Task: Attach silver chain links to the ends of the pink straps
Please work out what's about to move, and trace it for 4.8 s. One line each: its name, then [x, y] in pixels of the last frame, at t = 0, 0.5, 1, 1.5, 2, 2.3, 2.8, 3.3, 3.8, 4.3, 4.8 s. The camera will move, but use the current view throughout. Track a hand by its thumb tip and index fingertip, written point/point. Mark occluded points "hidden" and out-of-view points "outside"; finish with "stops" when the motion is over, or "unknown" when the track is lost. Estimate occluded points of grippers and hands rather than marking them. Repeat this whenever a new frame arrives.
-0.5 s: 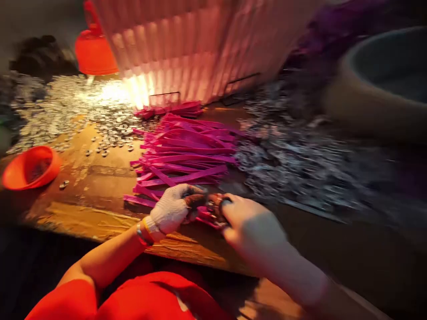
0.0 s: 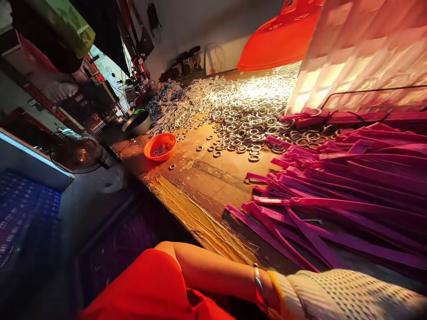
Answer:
pink strap: [357, 233] [335, 237] [359, 258] [356, 245] hidden hidden hidden hidden hidden hidden hidden
pink strap: hidden hidden [414, 237] [414, 237] [414, 237] [414, 237] [414, 237] [414, 237] [414, 237] [354, 216] [389, 226]

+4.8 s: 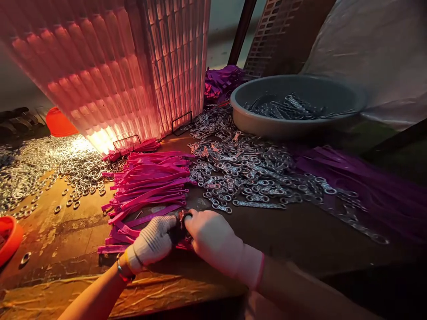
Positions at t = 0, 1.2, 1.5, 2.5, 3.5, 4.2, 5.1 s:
pink strap: [148, 214] [163, 225] [152, 236] [137, 239] hidden hidden hidden
pink strap: hidden [153, 216] [153, 216] [153, 216] [144, 221] [145, 217] [140, 234]
silver chain link: [183, 219] [199, 240] [199, 240] [199, 240] hidden hidden hidden
silver chain link: hidden hidden hidden [216, 201] [194, 207] [186, 201] [193, 234]
left hand: [187, 229]/[185, 235] [143, 235]/[149, 235] [128, 245]/[133, 245] [160, 238]/[159, 256] [181, 200]/[184, 203] [176, 200]/[174, 212] [185, 252]/[196, 257]
right hand: [193, 229]/[190, 229] [221, 211]/[219, 207] [225, 216]/[221, 211] [220, 210]/[218, 208] [203, 216]/[197, 217] [202, 213]/[190, 209] [209, 249]/[203, 249]

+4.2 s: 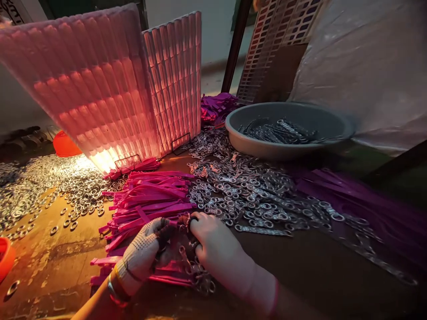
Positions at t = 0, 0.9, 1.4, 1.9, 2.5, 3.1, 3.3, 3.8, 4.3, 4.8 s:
pink strap: [143, 242] [136, 264] [138, 268] [158, 280] [151, 303] stops
silver chain link: [185, 227] [193, 265] [198, 280] [219, 293] outside stops
silver chain link: hidden hidden hidden hidden [208, 215] [173, 278] [178, 268] [176, 266] [179, 270] [192, 242]
left hand: [174, 226]/[172, 239] [184, 288]/[195, 296] [191, 292]/[199, 305] [118, 272]/[123, 262] [170, 262]/[182, 256] [184, 299]/[192, 254] [181, 292]/[191, 263] [179, 264]/[175, 280] [179, 266]/[177, 281] [183, 235]/[183, 239]
right hand: [201, 242]/[190, 236] [210, 286]/[203, 285] [210, 300]/[206, 302] [227, 304]/[222, 297] [218, 220]/[217, 222] [179, 294]/[161, 272] [185, 271]/[176, 255] [198, 270]/[178, 243] [203, 281]/[193, 277] [207, 266]/[198, 267]

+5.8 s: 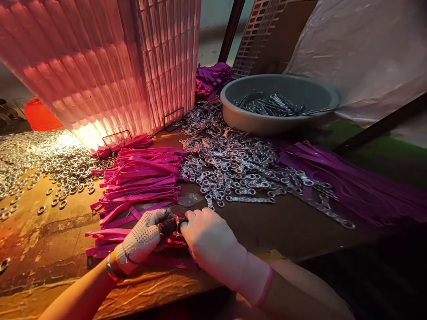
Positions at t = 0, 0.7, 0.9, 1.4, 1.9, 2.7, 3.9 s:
pink strap: [140, 217] [141, 221] [138, 222] [150, 237] hidden hidden hidden
silver chain link: [180, 221] [182, 226] [179, 230] [187, 241] [189, 234] hidden hidden
silver chain link: hidden hidden hidden hidden [204, 202] [168, 237] [188, 207]
left hand: [180, 220]/[172, 232] [180, 226]/[180, 238] [177, 235]/[179, 242] [132, 237]/[136, 242] [144, 211]/[164, 223] [168, 237]/[172, 238] [171, 210]/[177, 212]
right hand: [192, 230]/[190, 237] [201, 236]/[188, 229] [200, 242]/[188, 238] [197, 249]/[192, 247] [213, 207]/[210, 205] [176, 247]/[170, 251] [205, 215]/[193, 216]

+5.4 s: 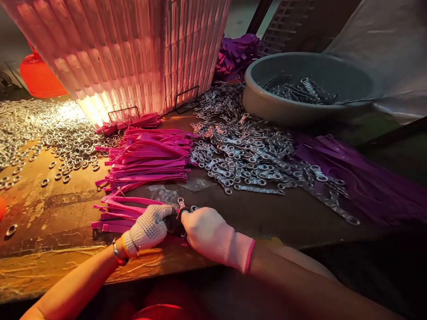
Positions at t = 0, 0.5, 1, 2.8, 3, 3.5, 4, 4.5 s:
pink strap: [140, 201] [158, 216] hidden hidden hidden hidden hidden hidden
pink strap: hidden hidden hidden hidden [149, 160] [147, 172] [146, 186] [144, 188]
silver chain link: [181, 215] [201, 225] [201, 225] hidden hidden hidden hidden hidden
silver chain link: hidden hidden [218, 190] [195, 181] [193, 175] [182, 189] [182, 199] [178, 206]
left hand: [172, 220]/[176, 227] [158, 210]/[163, 210] [165, 207]/[170, 201] [189, 166]/[191, 163] [187, 156]/[188, 151] [184, 174]/[175, 186] [189, 209]/[184, 214] [182, 213]/[180, 220]
right hand: [187, 228]/[185, 223] [221, 183]/[220, 180] [228, 183]/[224, 184] [202, 191]/[195, 193] [205, 188]/[197, 185] [195, 198]/[188, 195] [194, 204]/[187, 205] [188, 217]/[183, 212]

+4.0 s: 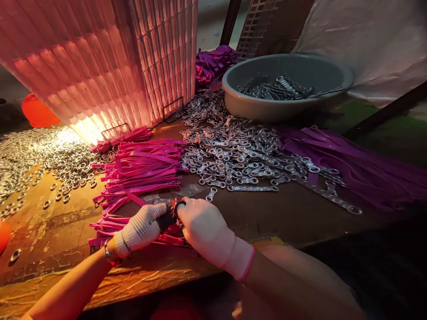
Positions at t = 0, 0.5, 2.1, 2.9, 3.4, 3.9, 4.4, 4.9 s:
pink strap: hidden hidden hidden hidden hidden [147, 168] [171, 165] [174, 179]
silver chain link: hidden hidden [172, 210] [177, 213] [186, 201] [188, 178] [183, 189] [183, 204]
right hand: [185, 212]/[180, 213] [182, 226]/[178, 221] [183, 218]/[165, 205] [189, 220]/[184, 218] [195, 219]/[194, 215] [201, 192]/[195, 190] [199, 201]/[190, 200] [195, 208]/[191, 213]

